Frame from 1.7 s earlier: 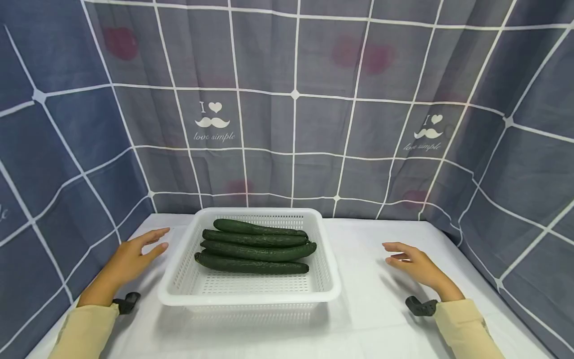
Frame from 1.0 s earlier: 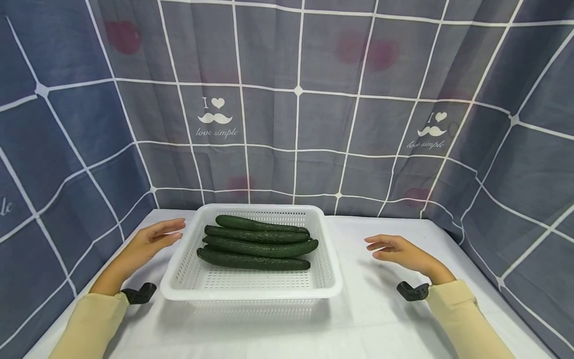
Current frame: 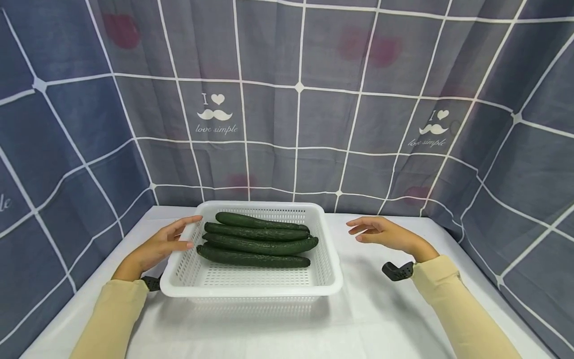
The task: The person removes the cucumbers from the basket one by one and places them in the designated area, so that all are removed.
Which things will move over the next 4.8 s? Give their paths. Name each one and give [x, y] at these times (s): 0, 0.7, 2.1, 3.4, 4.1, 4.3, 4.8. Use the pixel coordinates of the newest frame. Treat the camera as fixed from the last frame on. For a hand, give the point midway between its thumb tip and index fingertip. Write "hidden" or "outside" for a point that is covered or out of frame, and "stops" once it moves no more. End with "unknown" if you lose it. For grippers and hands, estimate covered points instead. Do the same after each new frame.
right hand: [352, 235] [333, 223] [291, 221] [269, 243] [266, 250] stops

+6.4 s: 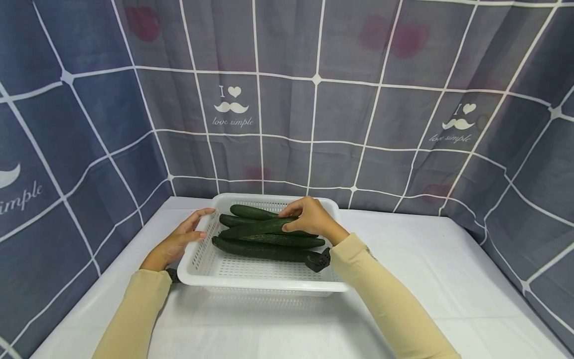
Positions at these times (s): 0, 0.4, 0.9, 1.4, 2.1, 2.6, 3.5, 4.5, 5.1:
dark green cucumber: [272, 226] [274, 225] [283, 219] [300, 216] [321, 214] [339, 220] [365, 217] [394, 213] [391, 223]
right hand: [278, 225] [286, 222] [301, 218] [322, 215] [348, 216] [365, 222] [387, 219] [419, 216] [413, 224]

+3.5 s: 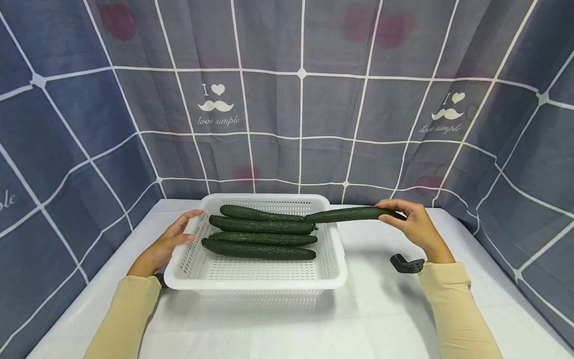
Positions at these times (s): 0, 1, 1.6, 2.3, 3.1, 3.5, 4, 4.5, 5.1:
dark green cucumber: [355, 213] [384, 208] [382, 217] [372, 226] [372, 234] [376, 236] stops
right hand: [378, 214] [410, 209] [405, 218] [386, 225] [378, 234] [379, 236] [379, 229] [377, 223] [367, 222]

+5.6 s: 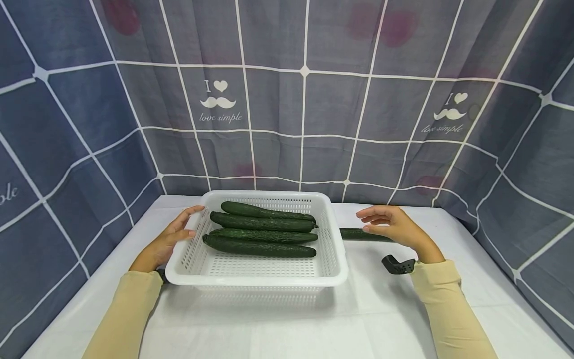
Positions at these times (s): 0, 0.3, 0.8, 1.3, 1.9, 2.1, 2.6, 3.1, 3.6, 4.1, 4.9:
right hand: [361, 223] [357, 224] [348, 227] [335, 229] [321, 232] [316, 235] [303, 235] [291, 232] [280, 236] [273, 240] [266, 246]

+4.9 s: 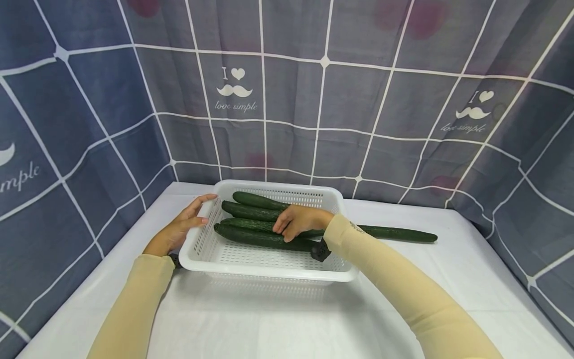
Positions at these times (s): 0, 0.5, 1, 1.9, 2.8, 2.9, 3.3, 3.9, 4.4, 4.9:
dark green cucumber: [269, 240] [269, 240] [271, 243] [272, 236] [270, 227] [272, 226] [274, 221] [283, 214] [298, 216] [315, 220]
right hand: [277, 239] [276, 246] [272, 248] [274, 237] [276, 227] [278, 225] [285, 220] [302, 214] [321, 218] [340, 223]

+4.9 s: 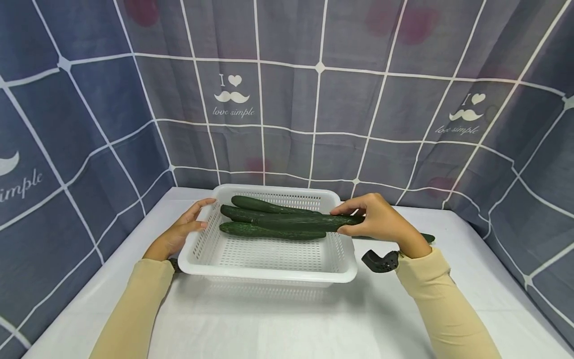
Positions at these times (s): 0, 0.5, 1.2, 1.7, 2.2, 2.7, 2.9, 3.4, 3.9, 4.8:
dark green cucumber: [310, 222] [328, 225] [345, 225] [357, 227] [367, 225] [383, 222] [389, 221] [394, 223] [392, 227] [383, 240]
right hand: [336, 225] [351, 229] [366, 229] [378, 232] [387, 229] [402, 226] [408, 226] [414, 227] [411, 232] [399, 242]

